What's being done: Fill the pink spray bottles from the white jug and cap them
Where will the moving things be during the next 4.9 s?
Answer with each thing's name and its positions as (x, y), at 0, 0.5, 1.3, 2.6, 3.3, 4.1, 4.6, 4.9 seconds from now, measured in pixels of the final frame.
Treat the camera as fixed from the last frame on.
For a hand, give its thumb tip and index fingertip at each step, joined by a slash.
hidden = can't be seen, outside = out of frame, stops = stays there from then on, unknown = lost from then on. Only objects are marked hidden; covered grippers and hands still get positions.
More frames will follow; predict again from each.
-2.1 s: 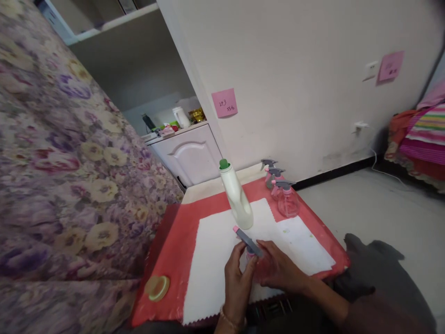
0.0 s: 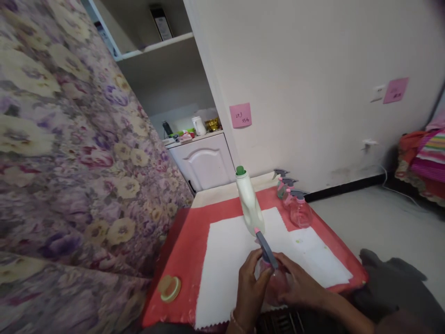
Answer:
pink translucent spray bottle body: (275, 285) (248, 285) (236, 267) stops
grey and pink spray head with tube: (267, 250) (241, 253) (234, 241) (227, 237) (227, 234) stops
left hand: (271, 268)/(271, 253) (243, 270)/(243, 262) (229, 255)/(233, 242) (224, 240)/(225, 236) stops
right hand: (282, 301)/(267, 256) (251, 299)/(244, 259) (236, 279)/(235, 246) (229, 253)/(228, 248) (222, 251)/(225, 247) (221, 250)/(226, 240) stops

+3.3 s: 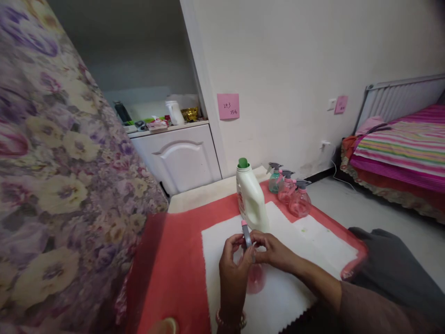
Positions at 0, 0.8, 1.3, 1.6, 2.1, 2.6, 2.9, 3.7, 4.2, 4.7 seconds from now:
grey and pink spray head with tube: (247, 237) (247, 234) (247, 235) (247, 235) (247, 236) (246, 235) (245, 236) (244, 240) (242, 249) (242, 259)
left hand: (250, 246)/(243, 237) (250, 245)/(243, 238) (250, 245)/(243, 237) (250, 245)/(243, 237) (251, 245)/(241, 235) (248, 245)/(238, 236) (248, 245)/(237, 235) (244, 253)/(233, 239) (245, 263)/(231, 242) (248, 281)/(236, 257)
right hand: (247, 259)/(247, 254) (245, 258)/(246, 244) (248, 255)/(248, 246) (248, 257)/(246, 245) (246, 256)/(245, 244) (248, 254)/(243, 246) (249, 255)/(243, 245) (248, 263)/(241, 250) (249, 269)/(240, 254) (248, 279)/(236, 263)

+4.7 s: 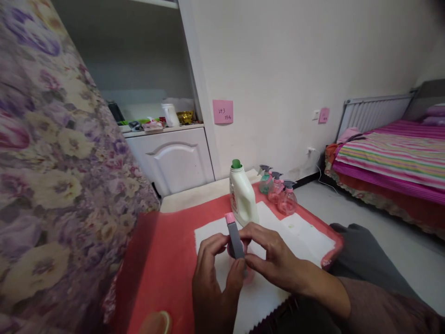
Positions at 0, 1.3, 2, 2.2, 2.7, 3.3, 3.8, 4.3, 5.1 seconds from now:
pink translucent spray bottle body: (248, 274) (248, 274) (248, 274) (248, 274) (248, 274) (248, 274) (242, 265) stops
grey and pink spray head with tube: (235, 238) (208, 251) (199, 266) (199, 267) (201, 267) (199, 268) (195, 272) stops
white jug with green spout: (243, 196) (243, 196) (243, 196) (243, 196) (243, 196) (243, 196) (243, 196) (237, 196) (294, 237)
left hand: (240, 258)/(230, 240) (204, 263)/(209, 246) (199, 280)/(194, 276) (200, 277)/(194, 276) (201, 279)/(195, 277) (198, 278)/(192, 275) (236, 263)/(228, 247) (242, 271)/(234, 246) (241, 258)/(235, 242)
right hand: (240, 257)/(230, 244) (261, 256)/(251, 246) (265, 255)/(256, 248) (271, 249)/(264, 244) (274, 247)/(267, 240) (274, 231)/(269, 224) (254, 211)/(253, 204) (243, 202)/(244, 201) (294, 219)/(296, 220)

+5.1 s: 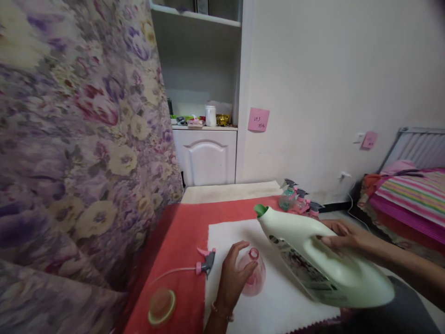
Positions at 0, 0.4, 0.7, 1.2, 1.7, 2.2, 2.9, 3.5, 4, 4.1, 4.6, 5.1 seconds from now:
white jug with green spout: (321, 261) (333, 268) (334, 267) (335, 262) (333, 256) (332, 251) (332, 249) (333, 248) stops
left hand: (253, 263)/(250, 246) (257, 254)/(258, 247) (258, 258)/(258, 246) (259, 258)/(259, 250) stops
right hand: (323, 242)/(323, 244) (332, 251)/(309, 234) (331, 254)/(305, 238) (330, 251)/(307, 238) (327, 246)/(303, 232) (324, 241)/(304, 233) (323, 238)/(298, 227) (324, 237)/(299, 229) stops

